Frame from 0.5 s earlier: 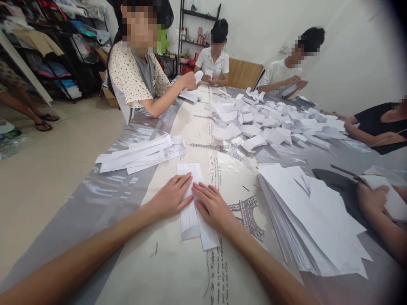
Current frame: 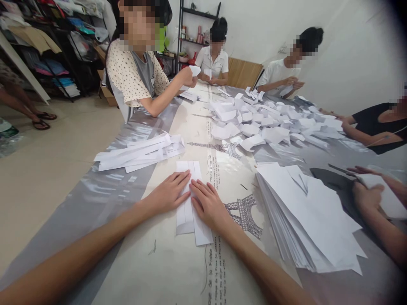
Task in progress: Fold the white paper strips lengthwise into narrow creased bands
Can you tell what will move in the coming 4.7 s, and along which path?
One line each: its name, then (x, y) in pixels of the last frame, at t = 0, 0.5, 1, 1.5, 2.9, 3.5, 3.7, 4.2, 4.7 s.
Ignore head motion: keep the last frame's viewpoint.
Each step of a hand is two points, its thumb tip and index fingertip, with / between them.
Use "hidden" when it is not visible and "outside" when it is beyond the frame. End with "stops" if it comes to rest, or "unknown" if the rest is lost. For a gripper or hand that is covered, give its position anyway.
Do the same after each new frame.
right hand: (195, 198)/(187, 186) (197, 197)/(188, 184) (197, 244)/(195, 243) (199, 233)/(195, 238) (200, 228)/(197, 224) (198, 235)/(193, 237) (198, 237)/(193, 239) (196, 227)/(195, 228) (197, 225)/(195, 224)

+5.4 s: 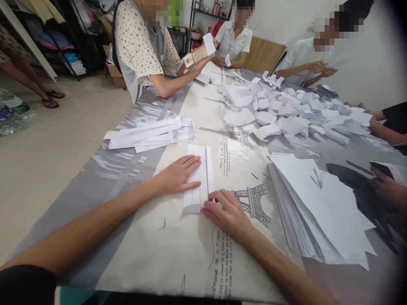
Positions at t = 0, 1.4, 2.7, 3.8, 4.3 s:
left hand: (201, 184)/(203, 164) (201, 184)/(204, 164) (201, 184)/(203, 164) (202, 216)/(204, 213) (200, 220)/(204, 212)
right hand: (208, 206)/(207, 211) (215, 213)/(199, 210) (208, 205)/(198, 198) (207, 200)/(200, 186) (206, 199)/(201, 186)

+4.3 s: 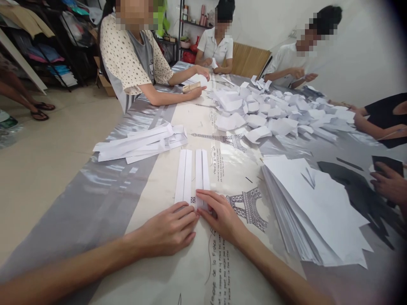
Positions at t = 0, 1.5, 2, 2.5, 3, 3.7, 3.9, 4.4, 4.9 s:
folded white paper strip: (202, 180) (202, 181) (203, 181) (202, 181) (203, 182) (202, 180) (207, 179) (185, 173) (170, 176)
left hand: (196, 232)/(199, 222) (192, 228)/(203, 218) (193, 228)/(205, 218) (193, 229)/(206, 216) (190, 226)/(202, 218) (189, 223)/(199, 220) (185, 217)/(201, 209) (170, 181)/(174, 182) (171, 179)/(169, 199)
right hand: (201, 208)/(195, 195) (212, 210)/(214, 216) (215, 212)/(209, 216) (217, 240)/(202, 218) (220, 226)/(208, 216) (222, 217)/(207, 218) (217, 216)/(206, 217) (232, 194)/(227, 194) (205, 191)/(213, 211)

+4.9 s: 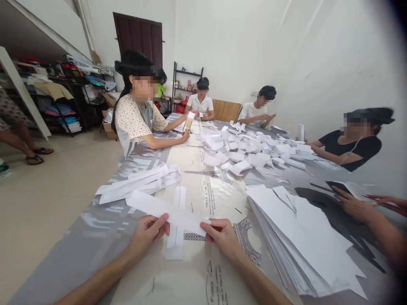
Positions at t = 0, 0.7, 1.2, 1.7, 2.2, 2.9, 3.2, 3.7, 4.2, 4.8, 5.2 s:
folded white paper strip: (168, 213) (151, 217) (153, 222) (184, 206) (181, 200) (179, 200) (179, 201) (180, 199) (186, 201) (181, 197) (180, 200)
left hand: (169, 216)/(166, 238) (183, 238)/(183, 248) (182, 246)/(174, 259) (180, 231)/(170, 244) (180, 228)/(170, 245) (181, 232)/(172, 248) (181, 233)/(172, 249) (182, 238)/(172, 251) (182, 244)/(177, 257) (181, 237)/(175, 253) (183, 239)/(177, 252)
right hand: (200, 224)/(208, 246) (187, 240)/(190, 248) (188, 242)/(191, 249) (183, 249)/(190, 260) (183, 236)/(186, 248) (187, 231)/(191, 244) (187, 233)/(192, 245) (186, 237)/(189, 246) (184, 241)/(185, 248) (185, 236)/(190, 241) (185, 239)/(189, 242)

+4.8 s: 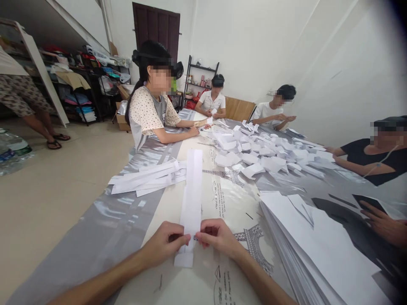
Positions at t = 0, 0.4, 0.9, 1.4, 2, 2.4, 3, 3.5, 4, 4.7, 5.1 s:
folded white paper strip: (193, 195) (192, 198) (203, 200) (203, 200) (209, 201) (210, 200) (205, 199) (202, 193) (198, 193) (194, 192) (179, 228)
left hand: (191, 236)/(184, 251) (194, 238)/(186, 250) (194, 241)/(182, 252) (194, 241)/(181, 252) (191, 241)/(175, 249) (189, 242)/(174, 251) (190, 237)/(176, 250) (191, 230)/(180, 244) (190, 229)/(181, 243) (190, 228)/(180, 241) (182, 215)/(187, 220)
right hand: (196, 236)/(200, 241) (196, 239)/(199, 241) (195, 241)/(194, 242) (194, 240)/(193, 243) (195, 242)/(194, 244) (195, 243)/(193, 245) (195, 242)/(195, 246) (197, 233)/(197, 237) (197, 232)/(202, 238) (197, 229)/(204, 235) (205, 221)/(201, 225)

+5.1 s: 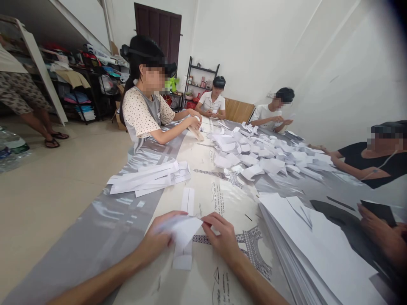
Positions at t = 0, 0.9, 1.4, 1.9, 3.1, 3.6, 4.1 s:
folded white paper strip: (178, 229) (169, 190) (144, 173) stops
wide white paper sheet: hidden hidden hidden (294, 236) (257, 208) (197, 245) (195, 232)
left hand: (181, 216)/(186, 221) (157, 192)/(157, 191) (126, 179)/(125, 176) (126, 178)/(118, 169) (168, 223)/(179, 216) (172, 209)/(172, 209) (165, 200)/(166, 196)
right hand: (204, 223)/(200, 226) (221, 207)/(220, 206) (217, 209)/(216, 208) (222, 207)/(220, 204) (264, 211)/(265, 224) (202, 230)/(197, 235) (206, 232)/(202, 227)

